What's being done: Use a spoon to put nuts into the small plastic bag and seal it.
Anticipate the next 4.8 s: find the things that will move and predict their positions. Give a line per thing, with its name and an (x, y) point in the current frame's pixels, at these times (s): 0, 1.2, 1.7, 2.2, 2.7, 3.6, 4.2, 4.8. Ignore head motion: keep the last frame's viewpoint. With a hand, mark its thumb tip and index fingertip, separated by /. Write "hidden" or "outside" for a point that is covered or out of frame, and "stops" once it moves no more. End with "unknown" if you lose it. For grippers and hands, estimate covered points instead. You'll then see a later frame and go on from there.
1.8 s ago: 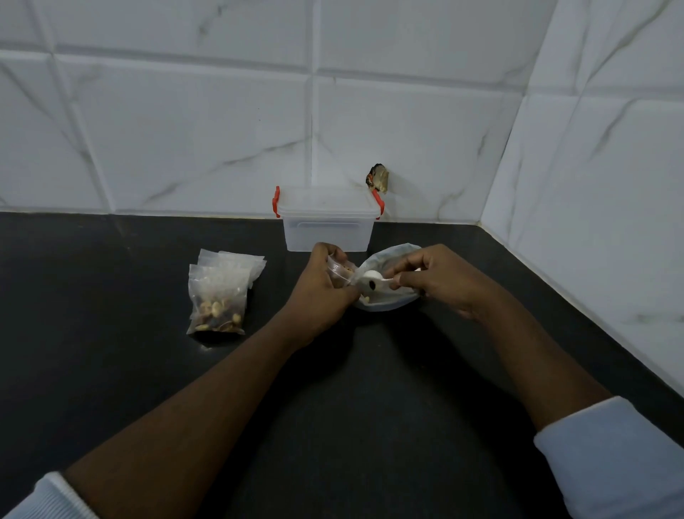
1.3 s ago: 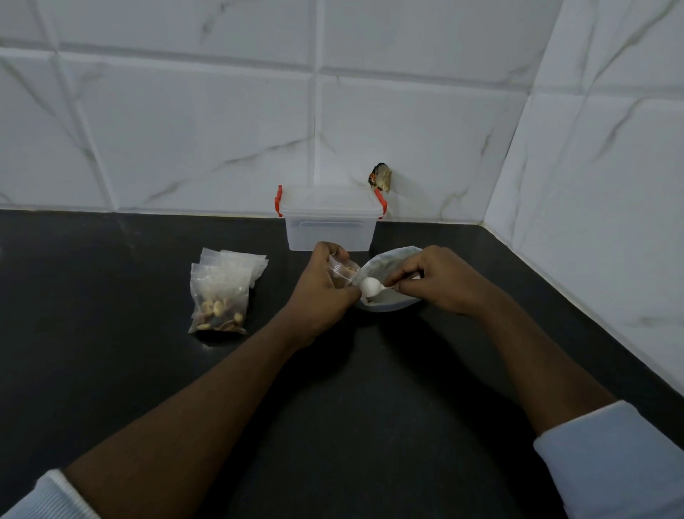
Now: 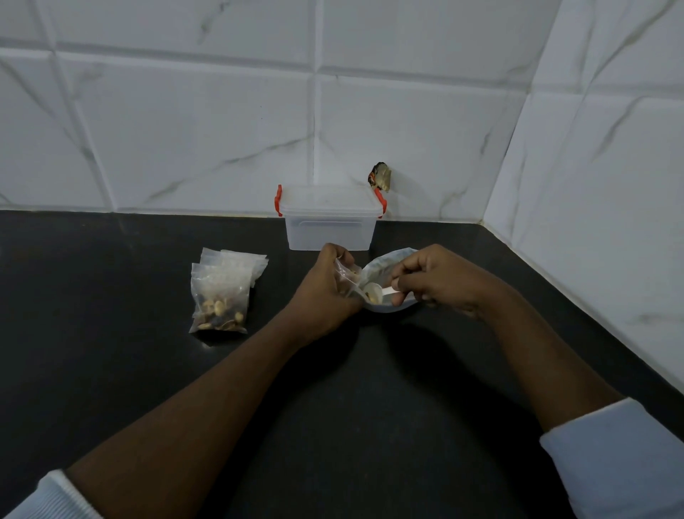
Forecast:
white plastic spoon: (382, 292) (359, 258) (401, 292) hidden hidden (396, 290) stops
small clear bag of nuts: (348, 277) (351, 271) (345, 269) (347, 284) (335, 280) (367, 258) (364, 261) (347, 287)
left hand: (369, 297)/(356, 258) (364, 289)/(354, 249) (368, 284)/(348, 248) (338, 219)/(351, 247) (283, 210)/(312, 235) (353, 292)/(353, 252) (344, 299)/(347, 262) (318, 274)/(327, 236)
right hand: (398, 283)/(390, 290) (383, 267)/(373, 259) (414, 288)/(404, 289) (366, 266)/(362, 255) (359, 261)/(350, 258) (400, 227)/(390, 223) (396, 229)/(386, 225) (365, 258)/(355, 257)

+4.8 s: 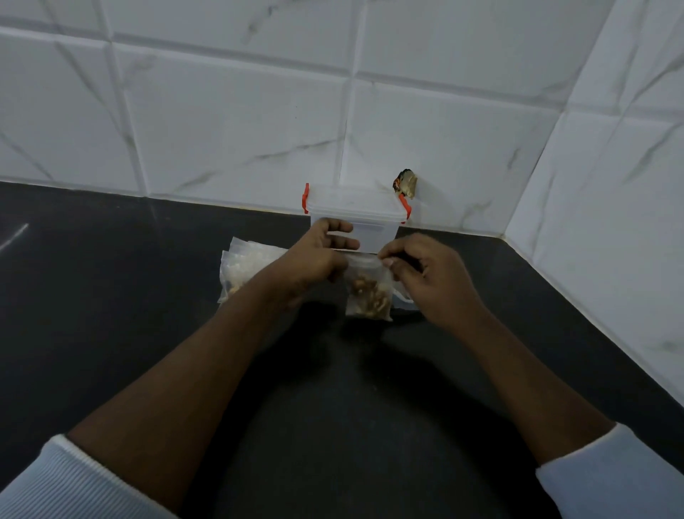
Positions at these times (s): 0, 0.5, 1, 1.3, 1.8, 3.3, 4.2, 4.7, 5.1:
small clear bag of nuts: (369, 287) (368, 285) (369, 289) (376, 276) (378, 273) (380, 267) stops
left hand: (342, 272)/(352, 236) (344, 271)/(358, 235) (348, 272)/(361, 240) (346, 273)/(362, 242) (382, 288)/(376, 249) (374, 261)/(378, 249) (367, 245)/(379, 249) (369, 240)/(378, 249) (366, 239)/(373, 244)
right hand: (390, 260)/(380, 257) (392, 260)/(383, 258) (393, 263)/(386, 263) (400, 255)/(392, 255) (404, 244)/(399, 245) (392, 258)/(388, 251) (406, 243)/(402, 247) stops

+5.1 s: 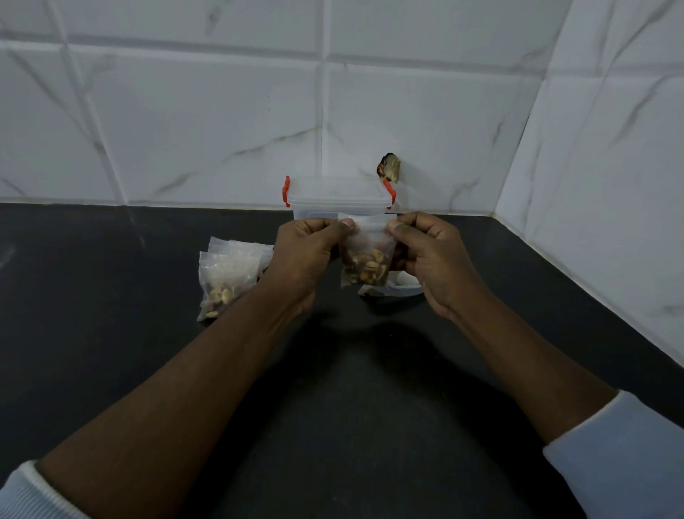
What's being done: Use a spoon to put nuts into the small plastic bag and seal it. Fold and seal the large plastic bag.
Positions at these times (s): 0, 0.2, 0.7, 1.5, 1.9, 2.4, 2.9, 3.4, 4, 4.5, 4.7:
small clear bag of nuts: (367, 251) (368, 252) (367, 260) (360, 269) (365, 267) (288, 281) (221, 301) (217, 293) stops
large blue-zip plastic bag: (400, 286) (400, 286) (400, 286) (400, 286) (400, 286) (400, 286) (400, 286) (400, 286) (413, 267) (401, 266) (394, 270)
left hand: (348, 227)/(355, 232) (349, 226)/(357, 235) (360, 233)/(364, 240) (357, 249)/(354, 252) (346, 241)/(347, 247) (288, 250)/(287, 251) (228, 266)/(231, 264) (361, 275)/(353, 274) (395, 297)/(392, 278) (373, 287)/(370, 273) (368, 287)/(368, 266)
right hand: (390, 223)/(386, 233) (387, 228)/(385, 236) (385, 232)/(382, 236) (374, 246)/(376, 253) (386, 240)/(385, 246) (371, 237)/(357, 221) (364, 257)/(348, 249) (374, 258)/(356, 254) (436, 258)/(433, 255) (436, 276)/(423, 269) (429, 272)/(416, 267)

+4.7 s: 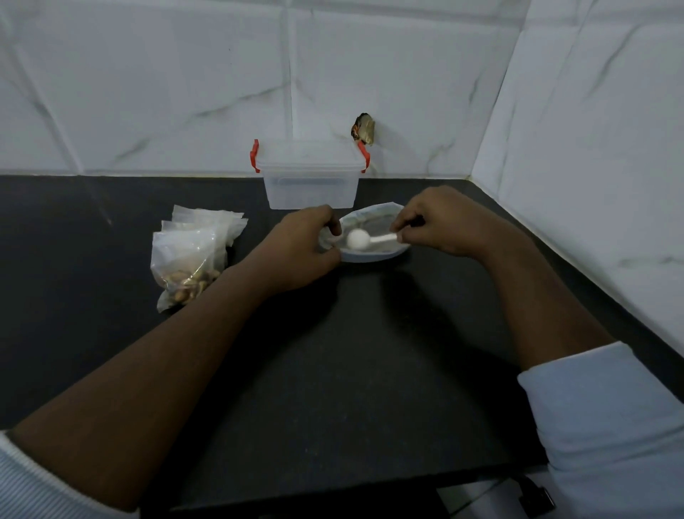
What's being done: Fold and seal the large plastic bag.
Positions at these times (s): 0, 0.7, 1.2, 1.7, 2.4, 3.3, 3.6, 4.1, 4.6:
white plastic spoon: (369, 240) (386, 180) (370, 182) (371, 188) stops
large blue-zip plastic bag: (366, 233) (357, 218) (353, 215) (348, 234) (340, 245) (339, 228) (336, 227) (338, 224) (340, 232)
left hand: (342, 252)/(341, 231) (329, 227)/(324, 210) (331, 235)/(326, 229) (318, 235)/(318, 233) (306, 231)/(305, 215) (290, 226)/(288, 213) (302, 239)/(303, 222) (299, 240)/(292, 215) (305, 227)/(298, 228)
right hand: (402, 235)/(390, 230) (401, 187)/(399, 192) (368, 195)/(380, 195) (367, 202)/(367, 217) (371, 232)/(368, 222) (387, 230)/(385, 219) (374, 218)/(375, 212) (382, 219)/(375, 199) (387, 226)/(380, 211)

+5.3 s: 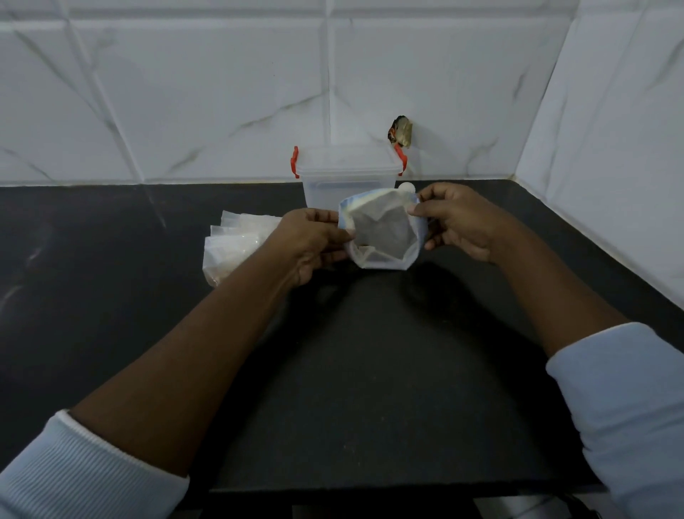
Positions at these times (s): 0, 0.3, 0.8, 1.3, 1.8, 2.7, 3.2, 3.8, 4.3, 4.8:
large blue-zip plastic bag: (383, 229) (383, 222) (387, 222) (379, 237) (389, 233) (394, 220) (395, 220) (378, 210) (384, 219) (390, 233)
left hand: (353, 234)/(349, 226) (325, 230)/(323, 219) (340, 205)/(345, 217) (359, 233)/(355, 231) (347, 213)/(337, 226) (354, 207)/(358, 211) (358, 208)/(354, 215) (344, 222)/(335, 222) (346, 229)/(341, 215) (354, 236)/(349, 222)
right hand: (409, 214)/(413, 213) (431, 211)/(435, 199) (427, 214)/(413, 202) (383, 229)/(385, 228) (426, 216)/(424, 218) (424, 221)/(418, 214) (425, 206)/(418, 211) (420, 213)/(422, 200) (426, 217)/(418, 201) (420, 218)/(419, 208)

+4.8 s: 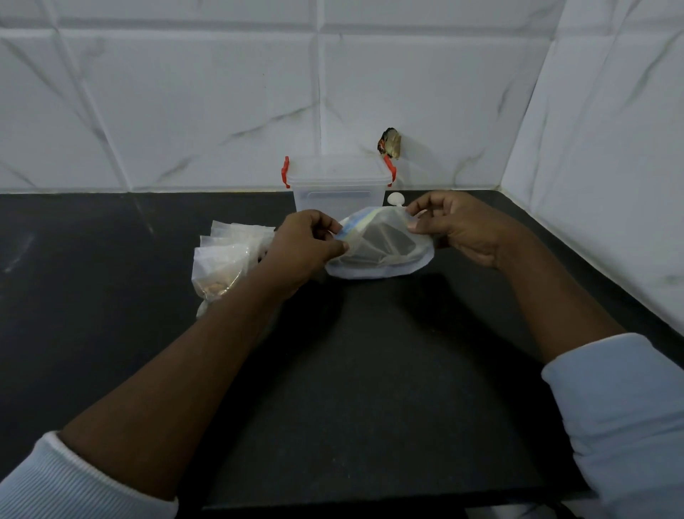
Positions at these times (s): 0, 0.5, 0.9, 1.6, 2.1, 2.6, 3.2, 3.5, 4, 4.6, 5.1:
large blue-zip plastic bag: (379, 243) (380, 239) (373, 224) (385, 234) (385, 238) (375, 229) (384, 237) (385, 239) (388, 242) (383, 233) (384, 223)
left hand: (344, 247)/(339, 232) (351, 230)/(349, 232) (330, 234)/(318, 222) (343, 244)/(334, 225) (346, 222)/(342, 228) (324, 232)/(311, 215) (345, 238)/(340, 228) (337, 238)/(348, 229) (341, 227)/(332, 228) (362, 246)/(345, 231) (328, 225)/(328, 215)
right hand: (409, 229)/(408, 219) (405, 211)/(408, 217) (425, 219)/(422, 199) (420, 219)/(419, 211) (416, 203)/(424, 200) (430, 213)/(431, 192) (417, 212)/(407, 219) (410, 233)/(411, 217) (415, 220)/(426, 215) (411, 228)/(412, 217) (445, 203)/(431, 201)

